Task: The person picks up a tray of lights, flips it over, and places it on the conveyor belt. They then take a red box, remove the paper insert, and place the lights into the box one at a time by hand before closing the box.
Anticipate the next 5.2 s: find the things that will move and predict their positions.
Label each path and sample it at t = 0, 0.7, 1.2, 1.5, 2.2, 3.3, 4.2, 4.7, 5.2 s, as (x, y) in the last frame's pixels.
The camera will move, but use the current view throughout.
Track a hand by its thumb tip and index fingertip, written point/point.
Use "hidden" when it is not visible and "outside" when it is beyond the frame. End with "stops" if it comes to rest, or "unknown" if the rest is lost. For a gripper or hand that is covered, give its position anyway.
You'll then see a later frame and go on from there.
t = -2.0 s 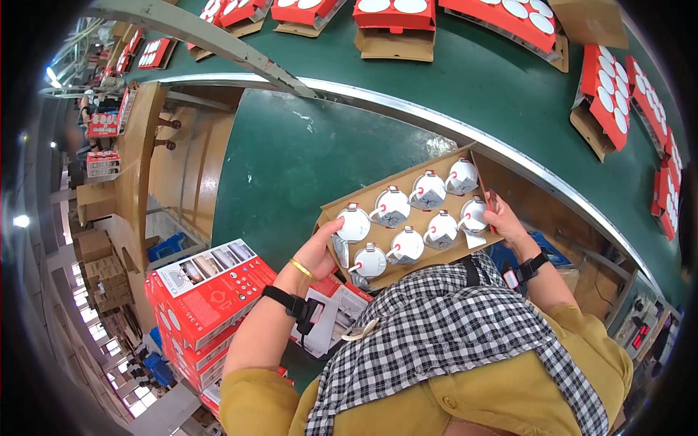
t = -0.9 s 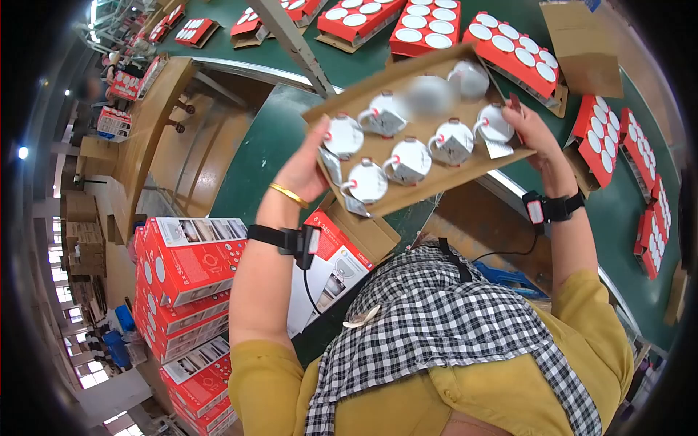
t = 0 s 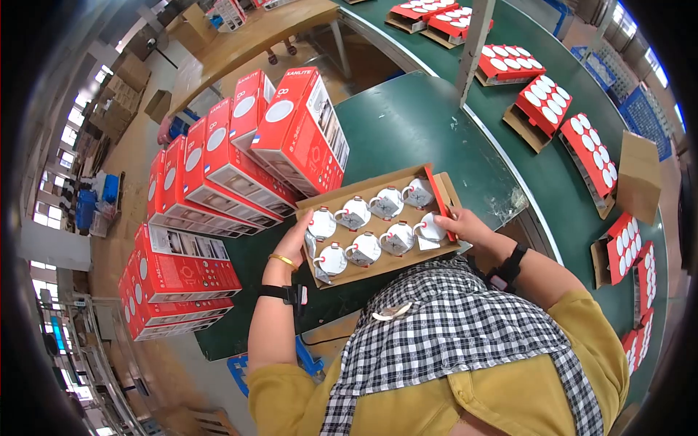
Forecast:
red cardboard tray of eight white lights: (373, 225) (425, 218) (425, 213) (421, 213) (426, 214) (432, 215) (432, 213) stops
small red-handled snips: (450, 211) (494, 199) (502, 189) hidden hidden hidden hidden (478, 207) (464, 227)
left hand: (310, 210)/(325, 213) (370, 216)/(368, 210) (370, 219)/(371, 214) (373, 218)/(374, 213) (401, 236)/(403, 231) (423, 251)/(427, 228) (424, 251)/(427, 229) (454, 241)/(451, 234) (444, 237)/(447, 226)
right hand: (436, 216)/(437, 220) (483, 205)/(486, 204) (491, 188)/(494, 178) (424, 239)/(409, 232) (438, 272)/(423, 263) (445, 253)/(441, 238) (445, 245)/(442, 235) (476, 228)/(471, 214) (469, 237)/(466, 227)

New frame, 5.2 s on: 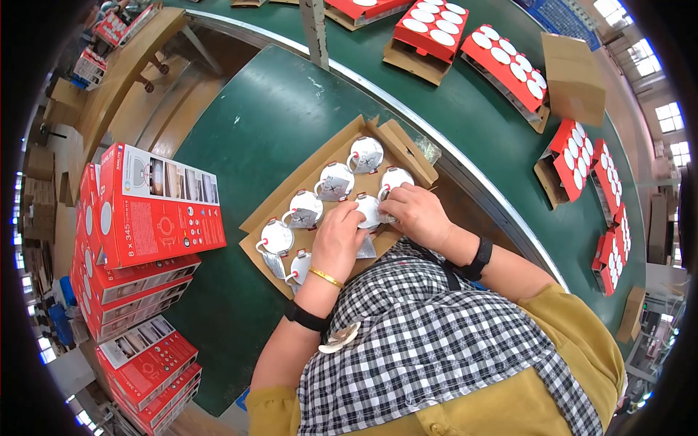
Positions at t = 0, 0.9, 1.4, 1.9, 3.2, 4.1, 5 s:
small red-handled snips: (384, 213) (436, 176) (417, 189) (417, 186) (391, 146) (383, 152) (384, 153)
left hand: (364, 233)/(361, 220) (364, 234)/(360, 221) (387, 214)/(395, 193) (383, 209)/(393, 191) (379, 187)/(370, 178) (363, 177)/(363, 170) (363, 177)/(362, 171)
right hand: (394, 221)/(386, 212) (417, 176)/(417, 170) (425, 194)/(415, 181) (416, 189)/(409, 178) (387, 149)/(382, 141) (380, 159)/(379, 151) (381, 160)/(380, 151)

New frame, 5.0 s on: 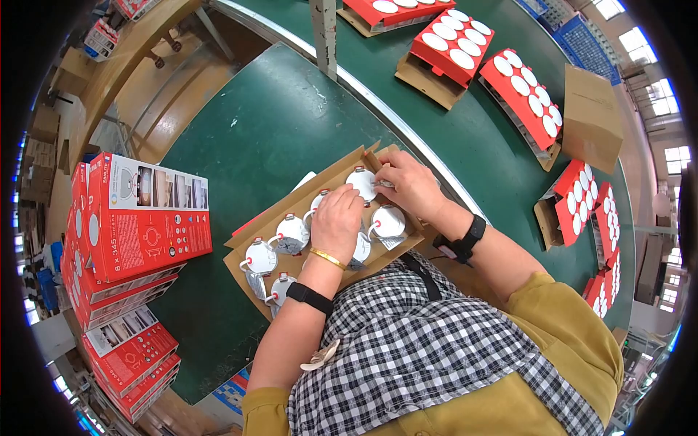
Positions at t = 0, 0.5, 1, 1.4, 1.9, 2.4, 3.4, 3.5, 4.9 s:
small red-handled snips: (384, 184) (383, 184) (384, 183) (357, 190) (346, 211) hidden hidden hidden hidden
left hand: (358, 208)/(359, 202) (358, 208)/(359, 202) (359, 207)/(359, 201) (324, 225)/(324, 209) (328, 239)/(326, 235) (321, 240)/(321, 235) stops
right hand: (380, 191)/(380, 181) (380, 191)/(380, 182) (379, 189)/(379, 180) (354, 194)/(342, 184) (348, 215)/(341, 206) (347, 224)/(341, 213) stops

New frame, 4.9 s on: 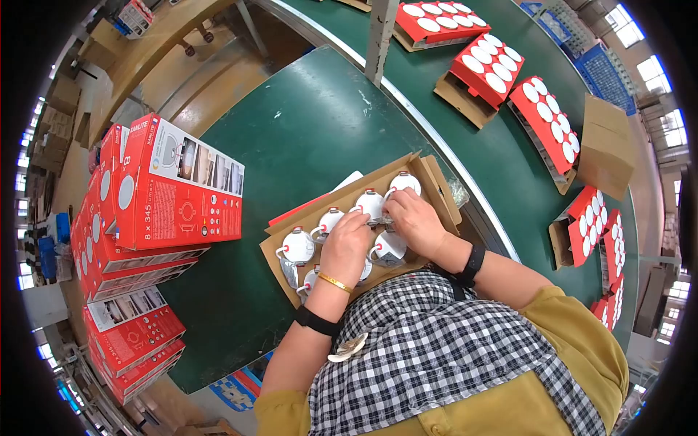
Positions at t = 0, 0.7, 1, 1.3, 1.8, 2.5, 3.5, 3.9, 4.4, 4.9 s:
red cardboard tray of eight white lights: (360, 230) (360, 229) (360, 228) (359, 228) (358, 231) (358, 230) (356, 231) (353, 234) (351, 242) (349, 244)
small red-handled snips: hidden (393, 212) (405, 198) (390, 204) (385, 199) (405, 195) (381, 215) (360, 219) (349, 224) (348, 227)
left hand: (366, 237)/(367, 233) (367, 233)/(367, 230) (369, 234)/(369, 229) (366, 226)/(368, 212) (361, 223)/(364, 209) (361, 224)/(364, 209) (335, 252)/(335, 246) (334, 252)/(334, 248) (326, 253)/(329, 245) (324, 253)/(328, 246)
right hand: (394, 221)/(388, 209) (394, 215)/(388, 205) (398, 204)/(395, 193) (391, 208)/(385, 195) (386, 206)/(383, 197) (397, 201)/(391, 191) (383, 220)/(373, 209) (350, 228)/(349, 219) (350, 230)/(343, 222) (349, 232)/(342, 225)

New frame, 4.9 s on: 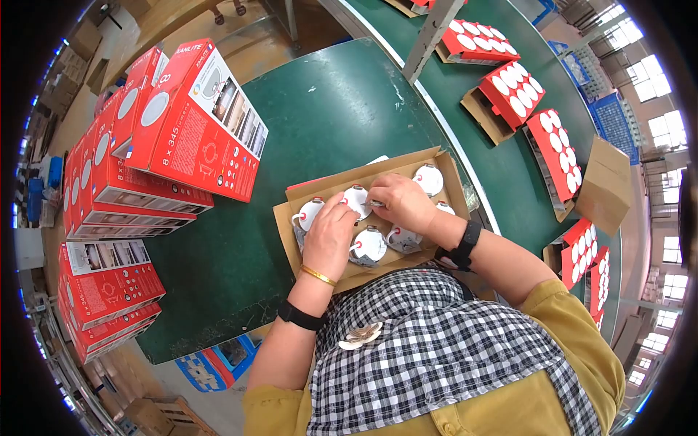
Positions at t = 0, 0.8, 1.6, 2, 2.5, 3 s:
small red-handled snips: (376, 204) (421, 188) (463, 211) (461, 216) (466, 214) (489, 179)
left hand: (351, 224)/(355, 218) (348, 225)/(353, 219) (318, 307)/(294, 256) (325, 292)/(299, 256) (317, 289)/(292, 256) (281, 245)/(268, 253)
right hand: (376, 209)/(371, 200) (405, 189)/(402, 184) (461, 214)/(452, 191) (457, 228)/(447, 191) (458, 225)/(451, 193) (470, 190)/(470, 189)

